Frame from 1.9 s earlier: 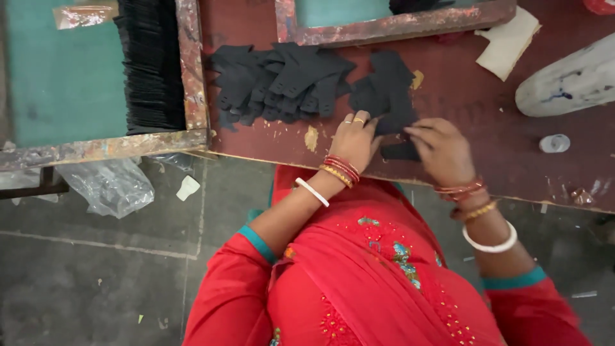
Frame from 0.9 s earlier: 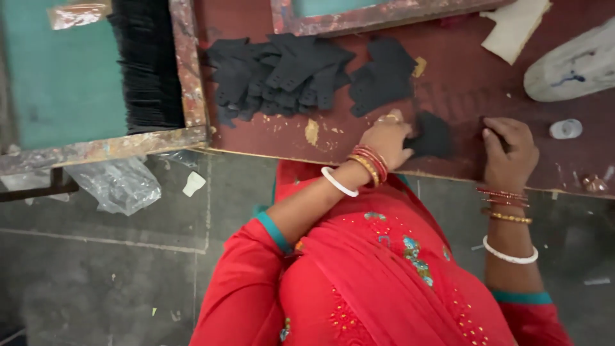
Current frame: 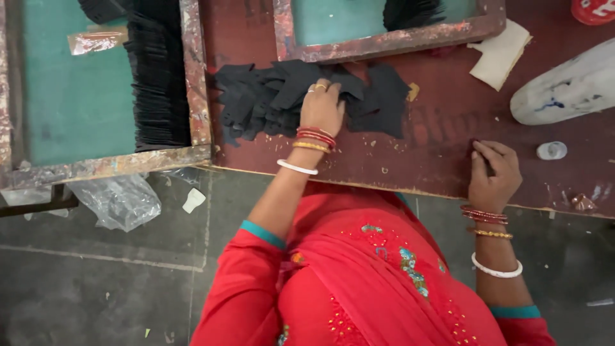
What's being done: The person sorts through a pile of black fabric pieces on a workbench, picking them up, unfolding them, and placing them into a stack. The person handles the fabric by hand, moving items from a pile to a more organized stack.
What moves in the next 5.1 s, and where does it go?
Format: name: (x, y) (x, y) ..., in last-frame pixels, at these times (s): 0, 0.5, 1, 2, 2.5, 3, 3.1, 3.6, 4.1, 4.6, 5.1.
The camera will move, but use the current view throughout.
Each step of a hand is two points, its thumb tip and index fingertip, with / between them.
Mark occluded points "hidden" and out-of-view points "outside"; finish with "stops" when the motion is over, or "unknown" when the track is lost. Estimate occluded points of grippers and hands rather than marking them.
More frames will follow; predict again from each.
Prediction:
black fabric piece: (346, 85) (302, 68) (303, 78) stops
black fabric piece: hidden hidden (405, 130) (422, 120) (431, 124) (434, 125) (434, 125) (434, 125) (434, 125) (435, 128) (434, 118)
black fabric piece: hidden hidden hidden hidden (386, 131) (390, 127) (391, 127) (383, 133) (378, 136) (427, 142) (431, 122)
left hand: (342, 102)/(337, 89) (301, 80)/(286, 72) (382, 155)/(386, 134) (389, 137)/(376, 120) (371, 149)/(366, 130) (374, 146)/(371, 130) (377, 150)/(372, 132) (371, 151)/(363, 130) (364, 154)/(359, 141) (423, 151)/(407, 133) (422, 138)/(428, 116)
right hand: (477, 153)/(478, 147) (475, 155)/(475, 147) (437, 159)/(436, 149) (443, 147)/(440, 138) (420, 143)/(415, 135) (404, 152)/(395, 143) (426, 153)/(421, 144) (427, 146)/(426, 137) (389, 155)/(381, 147) (472, 135)/(475, 121) (485, 118)/(487, 103)

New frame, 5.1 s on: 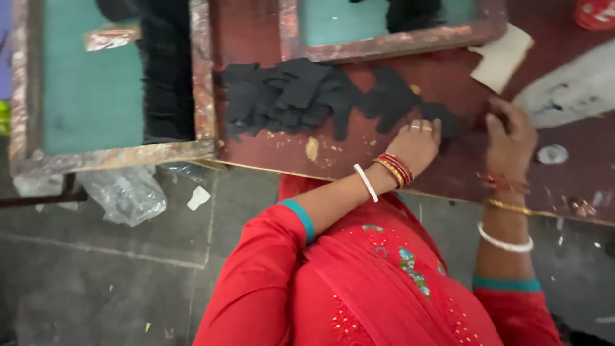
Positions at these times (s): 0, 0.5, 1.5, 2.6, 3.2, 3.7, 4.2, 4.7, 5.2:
black fabric piece: (440, 118) (266, 77) (271, 81) (271, 81) hidden hidden hidden hidden hidden
black fabric piece: hidden (397, 103) (425, 126) (417, 125) (285, 69) (304, 76) stops
black fabric piece: hidden hidden (393, 86) (393, 86) (393, 86) (423, 117) (417, 120) (422, 120) (420, 125)
left hand: (427, 139)/(434, 117) (282, 97)/(276, 71) (404, 149)/(406, 132) (408, 145)/(399, 127) (306, 97)/(284, 88) (403, 135)/(401, 118) (402, 146)/(405, 129) (407, 130)/(393, 120) (413, 138)/(397, 129)
right hand: (491, 120)/(493, 105) (476, 143)/(478, 133) (429, 150)/(422, 143) (447, 162)/(441, 153) (467, 157)/(469, 152) (472, 156)/(473, 147) (429, 140)/(422, 132) (448, 143)/(444, 134) (428, 152)/(424, 146)

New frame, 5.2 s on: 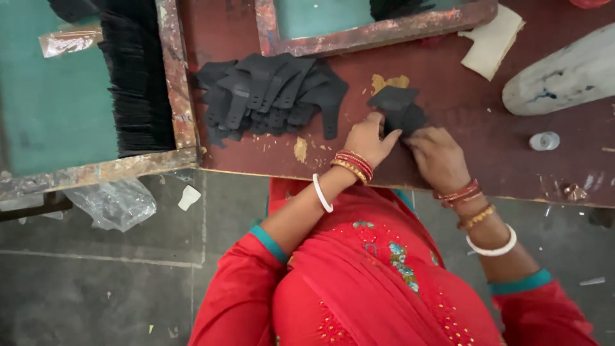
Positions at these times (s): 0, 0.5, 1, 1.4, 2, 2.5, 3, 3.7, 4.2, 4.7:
stack of black fabric pieces: (275, 92) (275, 92) (275, 92) (275, 92) (275, 92) (275, 92) (275, 92) (296, 87) (297, 88) (291, 82)
black fabric piece: (406, 117) (408, 112) (400, 114) (403, 108) (408, 110) (348, 94) (375, 107) (342, 84) (368, 68) hidden
left hand: (399, 131)/(383, 122) (391, 134)/(389, 118) (336, 107)/(305, 83) (397, 134)/(390, 117) (395, 130)/(390, 118) (344, 134)/(329, 112) (316, 135)/(298, 117) (304, 101)/(264, 80) (298, 100)/(267, 79) (313, 102)/(264, 79)
right hand: (416, 145)/(411, 138) (451, 141)/(451, 135) (446, 135)/(446, 128) (414, 123)/(405, 117) (424, 122)/(425, 91) (345, 98)/(342, 65) (378, 116)/(381, 96) (338, 97)/(338, 61) (355, 78)/(341, 35) (327, 64)/(339, 49)

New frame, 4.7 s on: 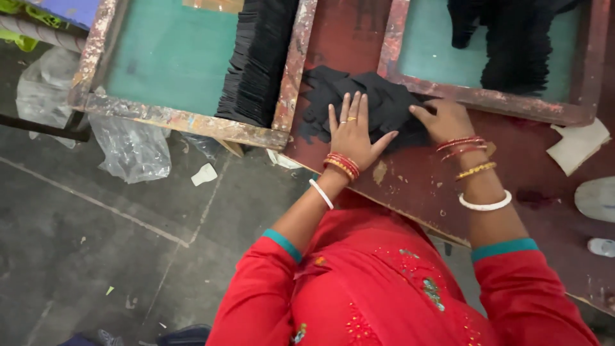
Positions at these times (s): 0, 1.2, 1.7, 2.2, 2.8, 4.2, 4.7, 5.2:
stack of black fabric pieces: (382, 108) (399, 108) (431, 118) (465, 143) (474, 156) (452, 160) (441, 168) (440, 162)
left hand: (393, 133)/(361, 94) (396, 146)/(390, 94) (412, 150)/(384, 77) (441, 158)/(466, 99) (450, 176)/(459, 107) (431, 180)/(436, 131) (415, 187)/(436, 128) (412, 181)/(425, 135)
right hand: (413, 107)/(427, 100) (405, 130)/(427, 88) (441, 134)/(475, 109) (464, 154)/(482, 110) (472, 172)/(498, 117) (446, 181)/(485, 124) (438, 188)/(485, 137) (462, 169)/(475, 155)

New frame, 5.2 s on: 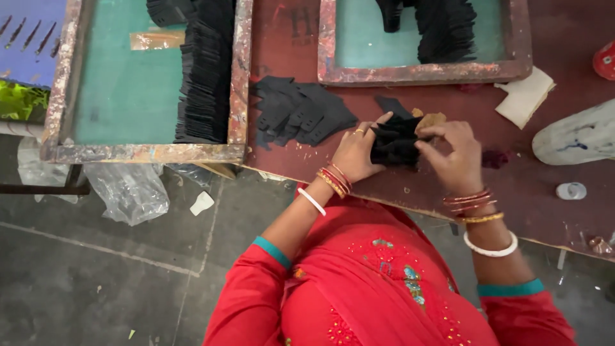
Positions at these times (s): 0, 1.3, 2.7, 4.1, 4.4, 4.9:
stack of black fabric pieces: (395, 142) (393, 141) (395, 145) (402, 156) (403, 146) (409, 149)
black fabric piece: hidden (456, 118) (416, 175) (428, 127) (471, 159) (434, 162)
left hand: (382, 167)/(382, 121) (382, 170)/(377, 119) (384, 169)/(376, 119) (389, 174)/(385, 114) (391, 166)/(393, 131) (400, 176)/(396, 126)
right hand: (421, 144)/(429, 129) (478, 118)/(482, 112) (431, 171)/(434, 161) (453, 122)/(454, 118) (490, 169)/(490, 158) (417, 169)/(439, 147)

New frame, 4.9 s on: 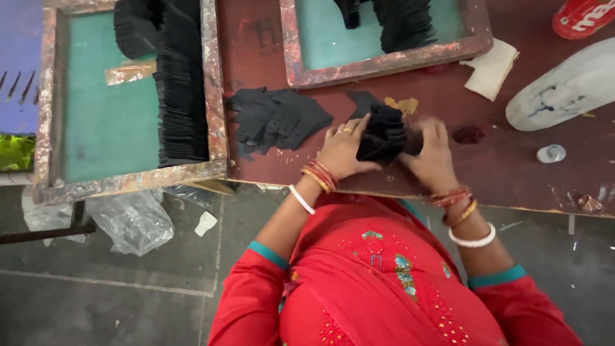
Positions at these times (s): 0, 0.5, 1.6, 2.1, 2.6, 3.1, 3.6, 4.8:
stack of black fabric pieces: (384, 134) (388, 140) (397, 142) (413, 133) (370, 158) (173, 142) (168, 84) (165, 78)
left hand: (380, 162)/(368, 113) (381, 165)/(365, 117) (394, 164)/(386, 127) (402, 159)/(397, 121) (373, 181)/(362, 146) (188, 154)/(160, 128) (174, 101)/(155, 74) (171, 98)/(145, 62)
right hand: (397, 152)/(413, 127) (389, 156)/(407, 102) (393, 162)/(403, 123) (409, 147)/(407, 122) unknown

